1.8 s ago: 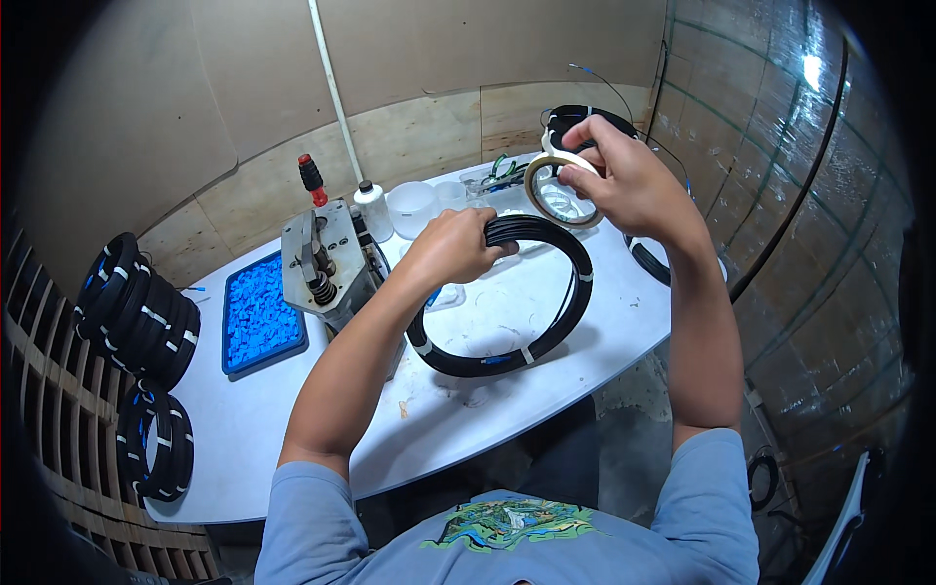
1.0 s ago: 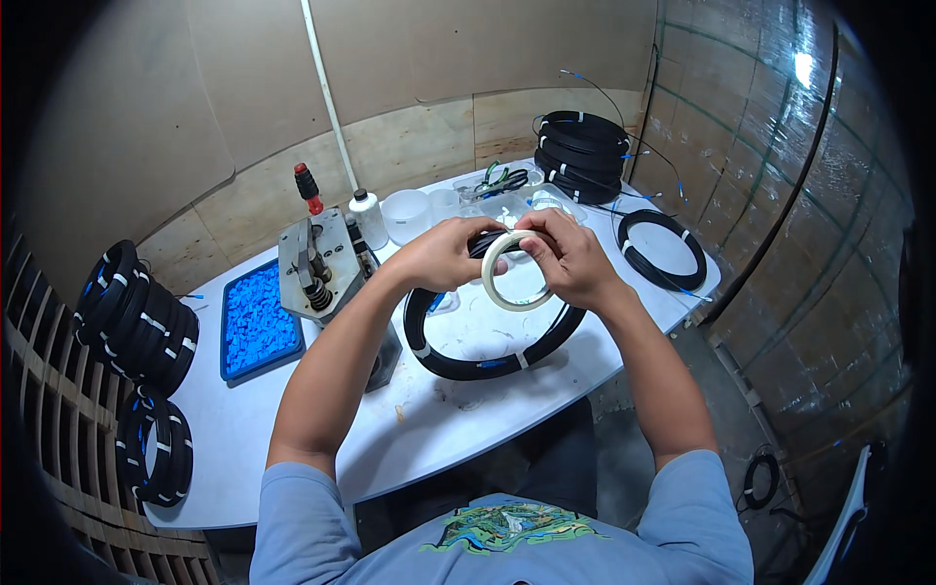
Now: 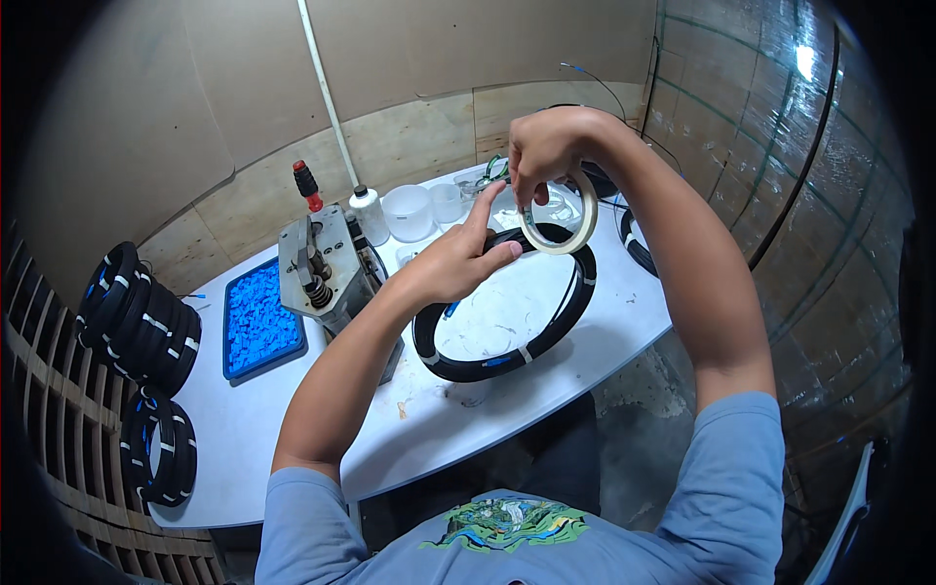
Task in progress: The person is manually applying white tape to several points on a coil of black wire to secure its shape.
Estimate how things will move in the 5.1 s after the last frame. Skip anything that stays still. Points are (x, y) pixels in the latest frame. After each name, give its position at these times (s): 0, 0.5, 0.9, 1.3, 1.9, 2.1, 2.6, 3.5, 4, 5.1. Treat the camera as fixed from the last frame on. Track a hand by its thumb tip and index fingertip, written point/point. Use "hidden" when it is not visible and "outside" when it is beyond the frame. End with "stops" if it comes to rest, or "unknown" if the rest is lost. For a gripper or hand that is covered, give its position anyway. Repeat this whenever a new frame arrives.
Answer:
roll of white tape: (557, 211) (558, 201) (561, 215) (546, 292) (530, 314) (535, 322) (515, 294) (515, 301) (523, 247) (514, 180)
left hand: (521, 245)/(502, 189) (531, 254)/(519, 224) (527, 246)/(520, 236) (513, 244)/(515, 226) (509, 233)/(520, 235) (514, 237)/(524, 237) (512, 240)/(521, 233) (519, 265)/(527, 236) (519, 270)/(506, 237) (517, 275)/(501, 241)
right hand: (530, 200)/(533, 197) (527, 208)/(531, 202) (530, 202)/(537, 201) (530, 261)/(539, 256) (524, 266)/(513, 279) (531, 269)/(520, 282) (515, 263)/(503, 270) (535, 211)/(529, 224) (517, 231)/(500, 222) (512, 169)/(517, 140)

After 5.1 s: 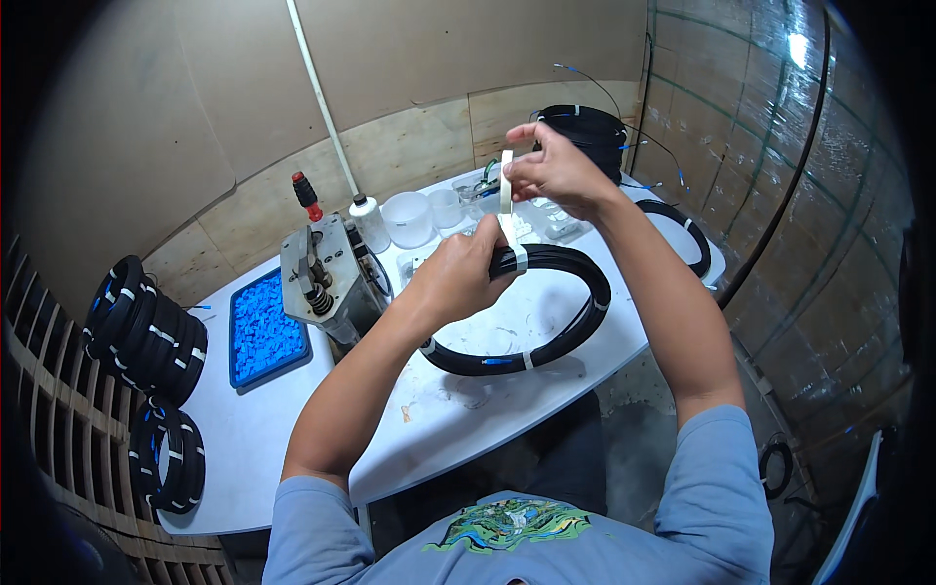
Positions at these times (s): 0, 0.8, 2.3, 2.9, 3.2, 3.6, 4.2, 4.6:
black wire coil with white tape bands: (512, 309) (502, 301) stops
roll of white tape: (506, 183) (510, 291) (525, 300) (537, 272) (526, 274) (507, 286) (603, 249) (609, 289)
left hand: (512, 276)/(495, 244) (495, 260)/(491, 230) (502, 255)/(498, 229) (505, 242)/(484, 225) (507, 262)/(490, 226) (502, 264)/(490, 233) (506, 243)/(486, 239) (495, 250)/(485, 237)
right hand: (502, 172)/(507, 143) (538, 307)/(543, 307) (513, 248)/(510, 268) (527, 286)/(532, 268) (518, 286)/(558, 226) (519, 270)/(515, 255) (620, 260)/(618, 234) (595, 299)/(600, 291)

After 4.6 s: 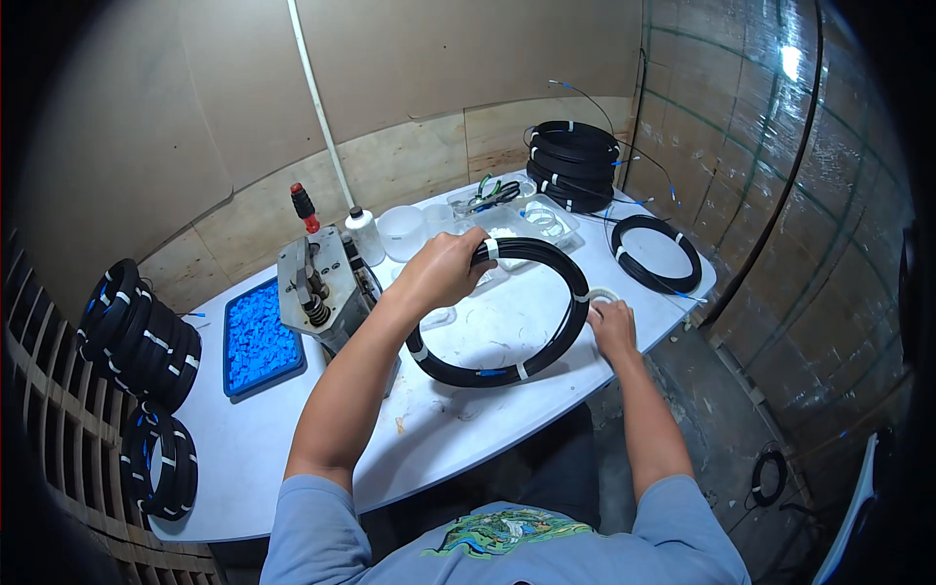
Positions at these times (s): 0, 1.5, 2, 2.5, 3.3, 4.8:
black wire coil with white tape bands: (496, 312) (515, 313) (506, 308) (520, 280) (503, 261) (492, 267)
left hand: (490, 265)/(481, 251) (487, 286)/(471, 278) (493, 274)/(478, 267) (460, 306)/(418, 267) (446, 298)/(453, 310) (413, 247)/(408, 264)
right hand: (588, 313)/(592, 304) (534, 278)/(548, 269) (526, 272)/(532, 263) (564, 261)/(569, 253) (577, 264)/(579, 273) (565, 286)/(574, 259)

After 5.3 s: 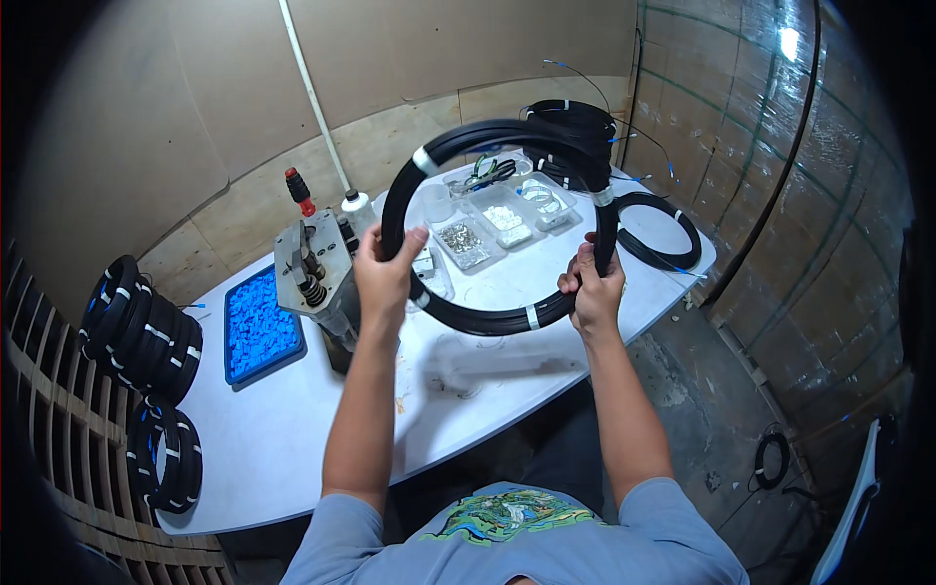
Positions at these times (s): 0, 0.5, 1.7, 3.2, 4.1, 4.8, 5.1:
black wire coil with white tape bands: (499, 228) (493, 209) (482, 222) (497, 219) (490, 255) (496, 251) (503, 252)
left hand: (427, 233)/(414, 238) (426, 245)/(420, 269) (440, 279)/(431, 283) (452, 287)/(453, 286) (420, 251)/(413, 243) (419, 254)/(421, 271) (418, 254)/(412, 267)
right hand: (583, 243)/(582, 238) (558, 251)/(562, 245) (547, 270)/(559, 260) (569, 253)/(576, 240) (590, 241)/(586, 222) (580, 264)/(581, 261) (595, 247)/(585, 251)

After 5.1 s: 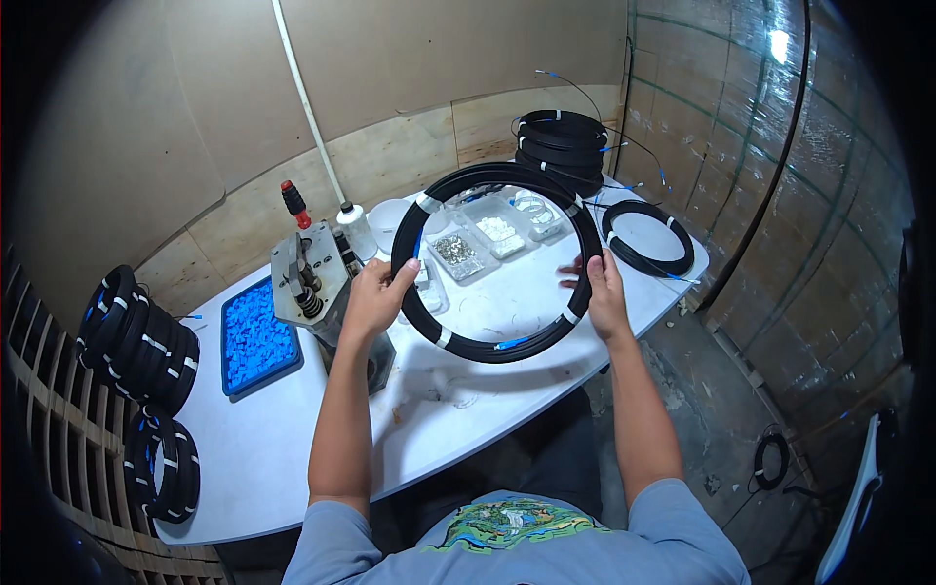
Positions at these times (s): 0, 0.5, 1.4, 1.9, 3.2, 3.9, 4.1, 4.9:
black wire coil with white tape bands: (496, 262) (492, 273) (499, 310) (484, 272) (505, 311) (491, 256) (494, 259) (494, 293)
left hand: (412, 264)/(406, 278) (422, 263)/(421, 277) (440, 292)/(434, 289) (410, 268)/(406, 281) (457, 280)/(446, 275) (416, 259)/(410, 276) (421, 263)/(415, 282) (441, 264)/(427, 269)
right hand: (587, 255)/(578, 259) (585, 242)/(572, 258) (550, 243)/(540, 227) (571, 258)/(562, 269) (557, 262)/(542, 243) (572, 257)/(569, 248) (580, 253)/(577, 254) (579, 257)/(568, 253)

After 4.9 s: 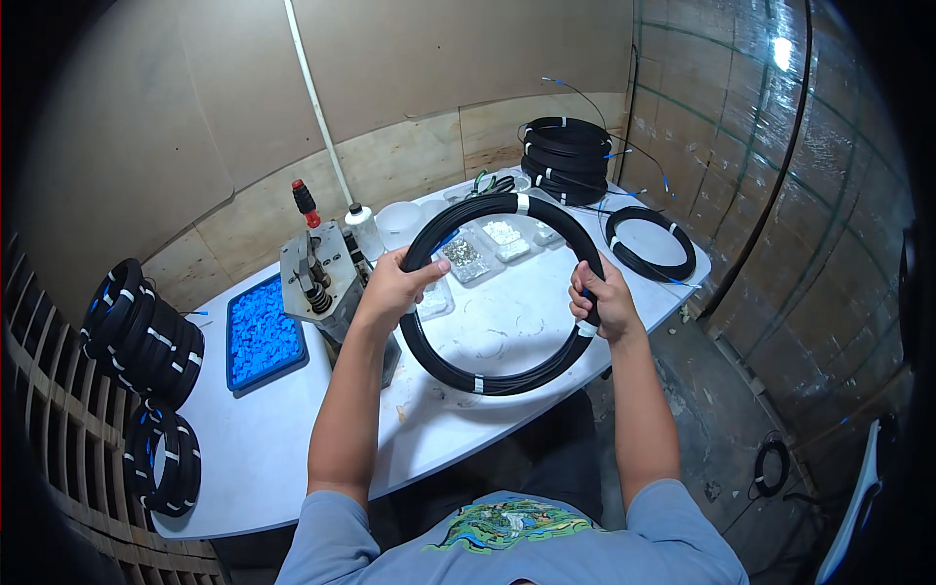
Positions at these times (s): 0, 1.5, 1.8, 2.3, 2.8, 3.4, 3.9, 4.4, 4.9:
black wire coil with white tape bands: (500, 294) (504, 257) (509, 292) (493, 258) (503, 263) (510, 302) (492, 269) (493, 278) (494, 282)
left hand: (449, 264)/(435, 269) (442, 281)/(435, 284) (449, 261)/(437, 250) (418, 250)/(410, 268) (434, 259)/(427, 276) (455, 281)/(449, 274) (423, 268)/(411, 270) (426, 267)/(412, 283) (427, 273)/(417, 287)
right hand: (584, 260)/(573, 257) (578, 255)/(580, 253) (564, 243)/(563, 235) (572, 247)/(571, 240) (576, 259)/(579, 248) (563, 259)/(561, 232) (565, 253)/(562, 251) (563, 258)/(573, 264) (561, 260)/(560, 254)

